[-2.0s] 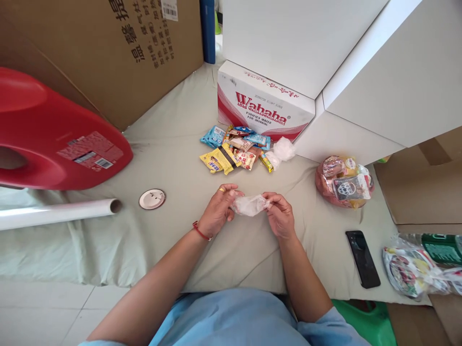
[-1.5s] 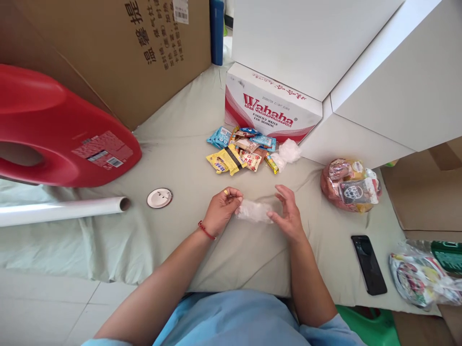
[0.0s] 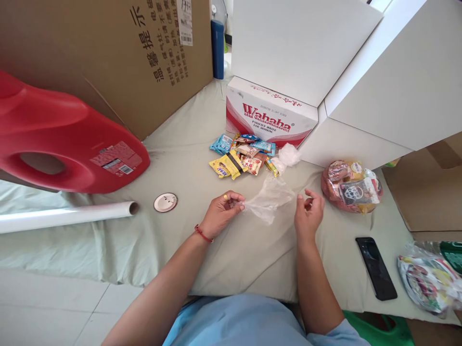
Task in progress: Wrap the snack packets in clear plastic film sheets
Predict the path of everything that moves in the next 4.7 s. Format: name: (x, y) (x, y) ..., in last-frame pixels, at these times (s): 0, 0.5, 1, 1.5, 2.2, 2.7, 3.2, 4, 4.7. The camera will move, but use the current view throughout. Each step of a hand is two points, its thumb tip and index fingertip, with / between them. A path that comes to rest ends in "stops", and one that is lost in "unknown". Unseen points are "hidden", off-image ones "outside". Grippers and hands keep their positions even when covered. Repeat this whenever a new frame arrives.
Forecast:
clear plastic film sheet: (269, 198) (264, 202) (270, 198) (269, 202) (256, 207) (272, 209) (272, 205) (264, 225) (261, 224)
left hand: (247, 206)/(243, 201) (247, 207)/(243, 201) (250, 215)/(246, 214) (254, 229)/(251, 224) (256, 211)/(250, 213) (249, 209)/(243, 209) (234, 210)/(234, 202) (223, 235)/(230, 212) (239, 223)/(224, 215)
right hand: (297, 196)/(300, 193) (277, 204)/(273, 203) (265, 210)/(259, 211) (258, 218)/(260, 223) (266, 213)/(266, 213) (300, 221)/(303, 224) (303, 205)/(307, 193) (297, 218)/(298, 204) (280, 223)/(282, 208)

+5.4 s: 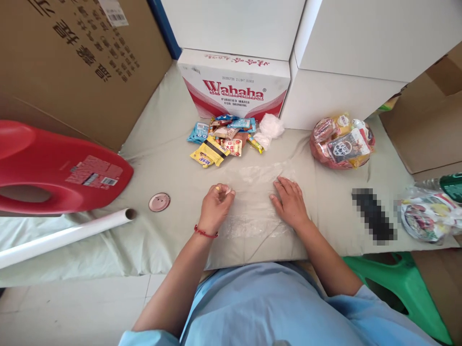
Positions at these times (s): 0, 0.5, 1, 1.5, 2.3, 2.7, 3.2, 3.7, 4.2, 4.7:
clear plastic film sheet: (254, 202) (254, 214) stops
yellow snack packets: (205, 154) (205, 154) (205, 154) (205, 154) (194, 153) (230, 172) (254, 188) (254, 192) (255, 195) (258, 195)
left hand: (238, 192)/(231, 195) (210, 187)/(207, 189) (240, 196)/(238, 180) (240, 199)/(237, 183) (238, 199)/(238, 186) (238, 199)/(237, 183) (237, 199)/(237, 183) (238, 198)/(237, 183) (238, 198)/(237, 182) (231, 203)/(239, 194)
right hand: (273, 196)/(273, 183) (273, 195)/(272, 183) (279, 191)/(277, 182) (242, 160)/(243, 152) (203, 162)/(200, 146) (232, 172)/(230, 165) (265, 189)/(260, 171) (260, 200)/(254, 180) (262, 203)/(249, 186) (276, 237)/(273, 222)

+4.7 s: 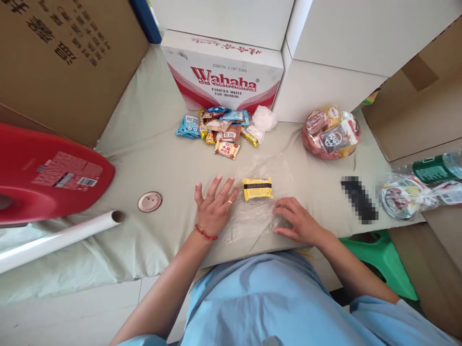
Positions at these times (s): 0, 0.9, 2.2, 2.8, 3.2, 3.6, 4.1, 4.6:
clear plastic film sheet: (258, 204) (250, 184) (253, 177) (244, 175) (247, 175) (254, 174) (244, 179) (247, 184)
yellow snack packets: (257, 188) (257, 188) (257, 188) (248, 184) (256, 185) (258, 185) (246, 182) (244, 186)
left hand: (227, 197)/(236, 188) (230, 218)/(238, 210) (227, 180)/(220, 198) (213, 189)/(212, 182) (247, 193)/(258, 181) (249, 193)/(259, 182) (239, 194)/(251, 190) (228, 182)/(230, 178)
right hand: (276, 226)/(272, 212) (272, 186)/(271, 189) (284, 173)/(283, 171) (250, 182)/(242, 179) (257, 161)/(249, 160) (250, 163)/(251, 161) (254, 190)/(242, 186) (250, 192)/(240, 191)

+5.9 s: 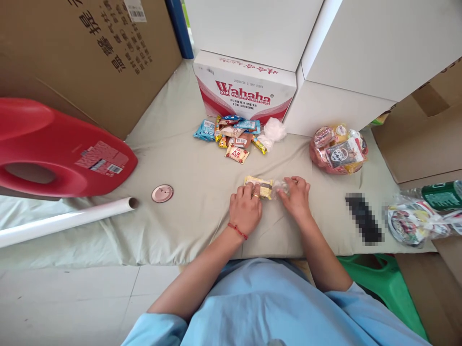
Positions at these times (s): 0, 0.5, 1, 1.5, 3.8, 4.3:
clear plastic film sheet: (266, 187) (249, 181) (253, 182) (290, 151) (291, 147) (291, 147)
yellow snack packets: (259, 187) (249, 181) (252, 184) (290, 151) (291, 147) (291, 147)
clear plastic film sheet: hidden hidden hidden hidden (253, 195) (247, 181)
left hand: (258, 199)/(260, 185) (257, 203)/(261, 187) (242, 201)/(243, 191) (244, 196)/(249, 195) (234, 184)/(234, 190) (214, 178)/(214, 186)
right hand: (280, 189)/(282, 182) (254, 181)/(252, 184) (254, 193)/(250, 180) (300, 146)/(294, 145) unknown

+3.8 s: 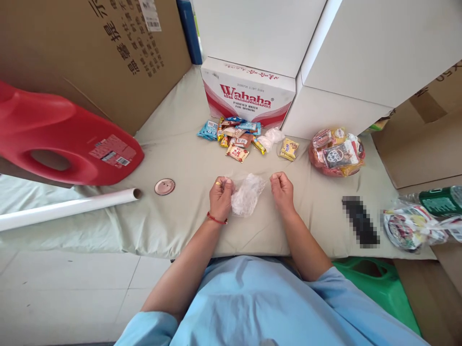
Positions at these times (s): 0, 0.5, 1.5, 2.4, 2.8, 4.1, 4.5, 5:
clear plastic film sheet: (249, 191) (245, 180) (227, 181) (249, 177) (227, 167) (254, 179) (252, 184) (227, 197)
crumpled plastic film wad: (242, 202) (239, 198) (239, 198) (239, 198) (250, 193) (261, 160) stops
left hand: (231, 179)/(231, 186) (213, 173)/(213, 182) (270, 199)/(259, 184) (233, 170)/(231, 175) (212, 164)/(209, 171) (236, 178)/(237, 187) (227, 174)/(232, 184) (195, 166)/(195, 177)

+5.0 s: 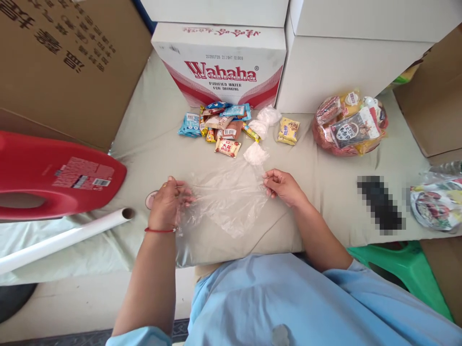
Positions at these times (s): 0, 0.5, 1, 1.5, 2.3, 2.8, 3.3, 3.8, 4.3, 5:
clear plastic film sheet: (225, 200) (225, 201) (232, 202) (228, 200) (242, 191) (235, 202) (187, 220) stops
brown snack packet: (230, 132) (230, 132) (230, 132) (230, 132) (230, 132) (230, 132) (229, 134) (241, 151) (238, 203) (237, 197)
left hand: (180, 174)/(185, 185) (188, 204)/(182, 196) (204, 203)/(208, 191) (209, 208)/(207, 188) (221, 211)/(221, 195) (236, 221)/(230, 195) (236, 221)/(230, 196) (236, 221)/(230, 196) (236, 220)/(229, 195) (214, 219)/(215, 200)
right hand: (260, 181)/(263, 178) (266, 179)/(267, 166) (264, 182)/(272, 158) (256, 227)/(244, 219) (286, 154)/(280, 153) (277, 139)/(275, 132) (237, 139)/(227, 127) (253, 151)/(251, 143) (245, 213)/(234, 194) (268, 241)/(255, 220)

